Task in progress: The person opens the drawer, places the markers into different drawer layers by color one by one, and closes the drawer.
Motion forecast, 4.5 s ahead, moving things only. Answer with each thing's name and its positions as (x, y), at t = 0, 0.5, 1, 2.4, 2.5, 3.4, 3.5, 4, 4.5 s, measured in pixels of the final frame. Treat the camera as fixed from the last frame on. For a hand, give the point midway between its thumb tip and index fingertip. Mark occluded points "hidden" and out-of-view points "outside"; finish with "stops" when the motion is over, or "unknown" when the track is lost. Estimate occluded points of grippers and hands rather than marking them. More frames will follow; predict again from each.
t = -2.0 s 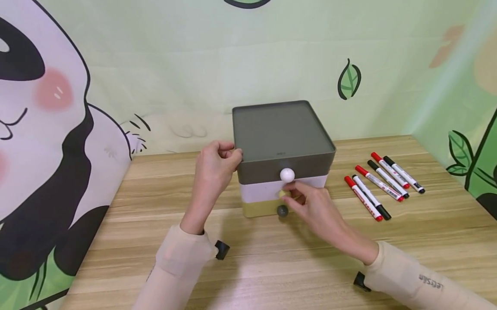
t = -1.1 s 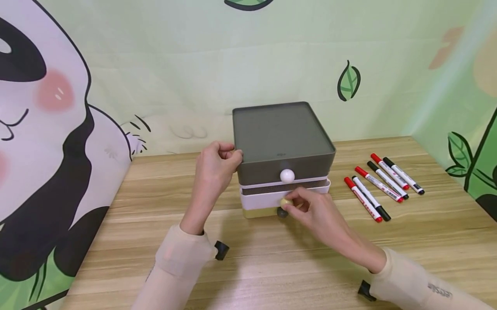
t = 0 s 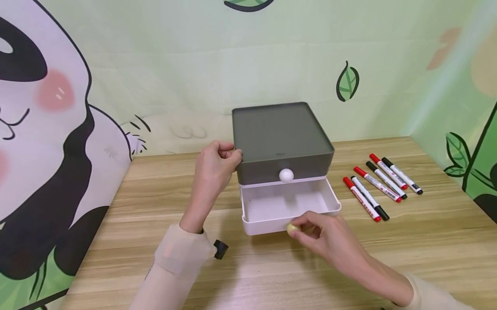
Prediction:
white drawer with yellow knob: (289, 207) (291, 212) (293, 217) (295, 227) stops
right hand: (283, 226) (286, 235) (288, 248) (293, 267) (293, 267) (318, 240) (324, 232) (347, 203) (362, 192)

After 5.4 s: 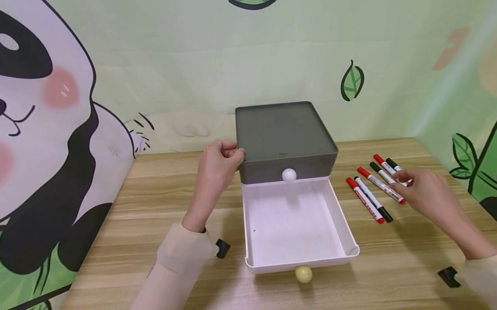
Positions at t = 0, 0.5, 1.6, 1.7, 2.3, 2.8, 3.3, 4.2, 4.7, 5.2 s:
red-capped marker with black print: (381, 185) (381, 185) (380, 185) (380, 185) (380, 184) (381, 181) (386, 178) (401, 169) (410, 164) (415, 164)
right hand: (377, 181) (375, 178) (368, 183) (367, 183) (366, 184) (367, 180) (373, 176) (388, 167) (397, 163) (401, 163)

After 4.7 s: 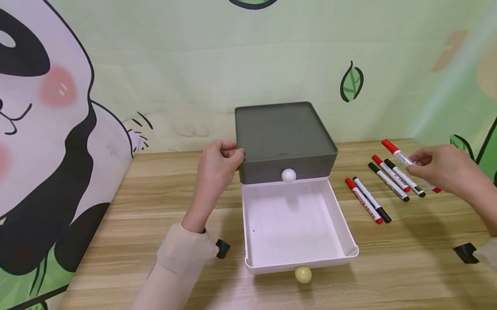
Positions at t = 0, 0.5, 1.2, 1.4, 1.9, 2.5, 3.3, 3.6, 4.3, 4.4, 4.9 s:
red-capped marker with black print: (410, 165) (415, 164) (403, 173) (399, 176) (392, 182) (374, 195) (349, 205) (338, 209) (320, 215) (319, 216) (309, 229)
right hand: (396, 164) (400, 164) (387, 171) (383, 174) (377, 181) (362, 193) (337, 203) (327, 208) (309, 213) (308, 213) (310, 207)

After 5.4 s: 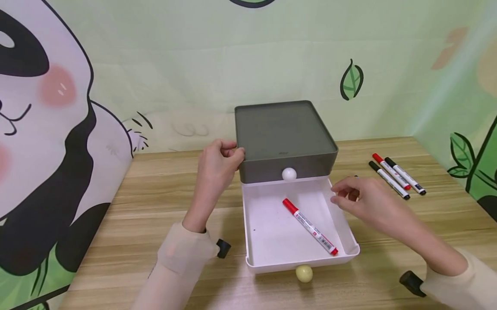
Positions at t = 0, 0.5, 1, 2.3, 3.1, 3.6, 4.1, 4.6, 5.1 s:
red-capped marker with red print: (363, 197) (363, 197) (363, 197) (363, 197) (362, 199) (360, 200) (362, 198) (372, 193) (383, 188)
right hand: (323, 195) (334, 187) (345, 186) (358, 189) (353, 200) (354, 203) (355, 201) (362, 193) (371, 187)

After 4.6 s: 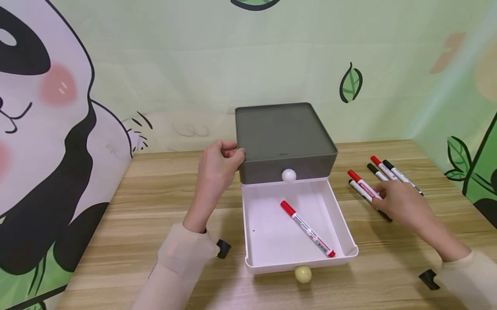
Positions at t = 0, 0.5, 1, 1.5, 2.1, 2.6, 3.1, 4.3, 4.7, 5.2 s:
red-capped marker with red print: (374, 194) (382, 188) (389, 185) (393, 185) (388, 186) (378, 194) (365, 200) (319, 214) (305, 218) (291, 232)
right hand: (360, 195) (370, 189) (376, 186) (379, 186) (376, 188) (367, 195) (354, 202) (311, 214) (297, 215) (292, 219)

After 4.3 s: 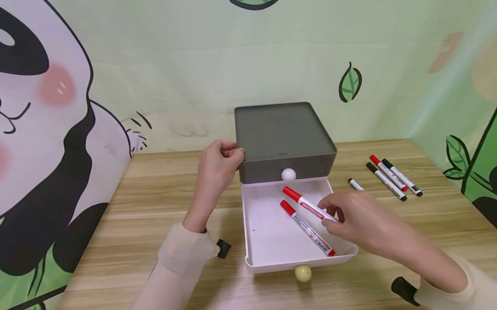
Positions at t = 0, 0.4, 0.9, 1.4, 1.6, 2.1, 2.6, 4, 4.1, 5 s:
red-capped marker with red print: (319, 213) (305, 217) (291, 232) stops
right hand: (311, 213) (297, 215) (292, 218) (298, 223) (303, 229) (310, 251) (308, 264) (357, 212) (361, 208) (385, 179)

